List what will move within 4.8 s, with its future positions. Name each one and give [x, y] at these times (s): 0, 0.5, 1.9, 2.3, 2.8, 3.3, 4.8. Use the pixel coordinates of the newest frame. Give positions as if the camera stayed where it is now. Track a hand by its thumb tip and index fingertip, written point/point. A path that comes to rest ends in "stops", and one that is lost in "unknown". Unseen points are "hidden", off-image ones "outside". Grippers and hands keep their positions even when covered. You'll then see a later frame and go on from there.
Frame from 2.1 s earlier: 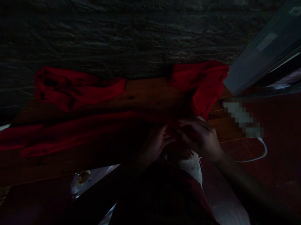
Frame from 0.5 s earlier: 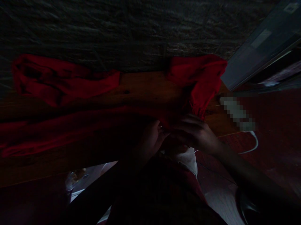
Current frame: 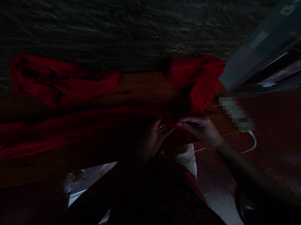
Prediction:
long red fringed scarf: [122, 122] [122, 122] [121, 123] [121, 122] [123, 122] [120, 123] [148, 116]
left hand: [162, 119]/[164, 117] [171, 123]/[170, 120] [165, 120]/[168, 118] [164, 120]/[167, 117] [164, 119]/[167, 117] [164, 121]/[166, 120] [202, 90]/[203, 82]
right hand: [179, 126]/[176, 125] [180, 117]/[178, 120] [181, 127]/[174, 123] [179, 126]/[176, 118] [181, 124]/[175, 120] [178, 136]/[170, 127] unknown

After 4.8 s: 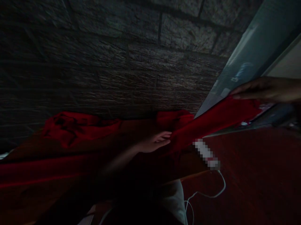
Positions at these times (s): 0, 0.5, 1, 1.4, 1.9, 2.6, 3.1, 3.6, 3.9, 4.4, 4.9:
long red fringed scarf: [136, 157] [161, 148] [174, 150] [185, 150] [195, 143] [196, 145] [195, 147] [192, 147] [191, 146] [190, 147] [186, 147]
left hand: [169, 140]/[172, 134] [211, 126]/[210, 126] [255, 122]/[250, 123] [273, 117]/[275, 117] [272, 123]/[275, 123] [273, 118]/[278, 120] [270, 119]/[270, 118] [259, 119]/[261, 118] [257, 122]/[257, 117] [251, 125]/[248, 123] [239, 133]/[234, 131]
right hand: [236, 96]/[230, 94] outside/[300, 105] outside/[288, 92] [274, 108]/[270, 102] [263, 127]/[254, 127] [270, 119]/[269, 118] [270, 120]/[268, 119] [266, 118]/[263, 120] [258, 116]/[257, 117] [258, 116]/[258, 119] [257, 119]/[258, 121]

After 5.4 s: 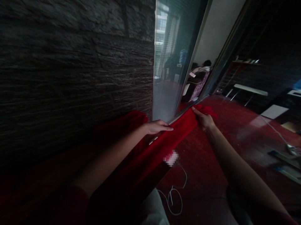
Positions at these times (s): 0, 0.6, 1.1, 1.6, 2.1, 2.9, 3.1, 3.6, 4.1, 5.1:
long red fringed scarf: [135, 170] [131, 173] [128, 176] [124, 181] [121, 183] [107, 198] [97, 213] outside outside outside
right hand: [192, 108]/[192, 108] [187, 114]/[187, 114] [187, 115]/[187, 115] [188, 119]/[188, 118] [189, 120]/[189, 119] [177, 128]/[177, 131] [170, 135]/[170, 139] unknown

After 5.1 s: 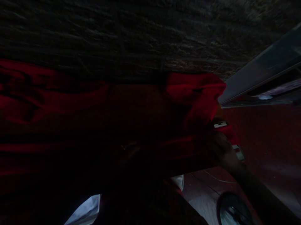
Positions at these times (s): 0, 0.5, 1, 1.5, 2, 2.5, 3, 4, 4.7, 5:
long red fringed scarf: [136, 154] [140, 155] [141, 150] [140, 149] [140, 151] [142, 150] [142, 152] [156, 146] [155, 147] [154, 148]
left hand: [130, 161]/[139, 149] [145, 145]/[149, 143] [142, 138]/[145, 138] [139, 136]/[142, 135] [172, 138]/[172, 136] [177, 137]/[175, 135] [170, 141]/[170, 142] [165, 138]/[162, 140] unknown
right hand: [203, 145]/[196, 136] [204, 144]/[204, 139] [204, 135]/[201, 134] [205, 135]/[202, 133] [195, 139]/[195, 133] [196, 140]/[193, 132] [201, 141]/[200, 142] [236, 140]/[231, 140] unknown

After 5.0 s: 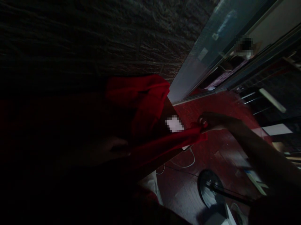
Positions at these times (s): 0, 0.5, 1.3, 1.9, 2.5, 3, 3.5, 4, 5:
long red fringed scarf: [113, 164] [116, 162] [124, 163] [126, 162] [130, 160] [134, 158] [137, 153] [136, 153] [123, 160]
right hand: [201, 132]/[200, 127] [204, 130]/[210, 128] [211, 130]/[212, 128] [217, 129]/[219, 126] [221, 133]/[224, 130] [237, 126]/[239, 120] [242, 113]/[240, 110] [246, 106]/[246, 102] [209, 115]/[207, 115]

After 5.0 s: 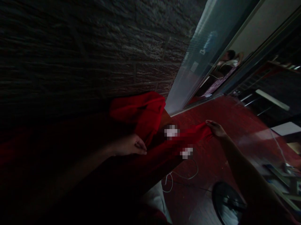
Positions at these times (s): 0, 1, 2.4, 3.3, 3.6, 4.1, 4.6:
long red fringed scarf: [127, 175] [140, 169] [141, 185] [85, 218] [74, 222] [78, 217] [77, 215]
left hand: [149, 155]/[146, 154] [207, 132]/[211, 118] [203, 142]/[212, 144] [141, 165]/[146, 163] [133, 179]/[139, 163] [130, 178]/[136, 167] [124, 180]/[131, 168]
right hand: [206, 122]/[205, 122] [226, 128]/[224, 114] [208, 171]/[215, 155] [163, 179]/[172, 165] [155, 184]/[167, 169] [151, 186]/[159, 171] [134, 182]/[129, 174]

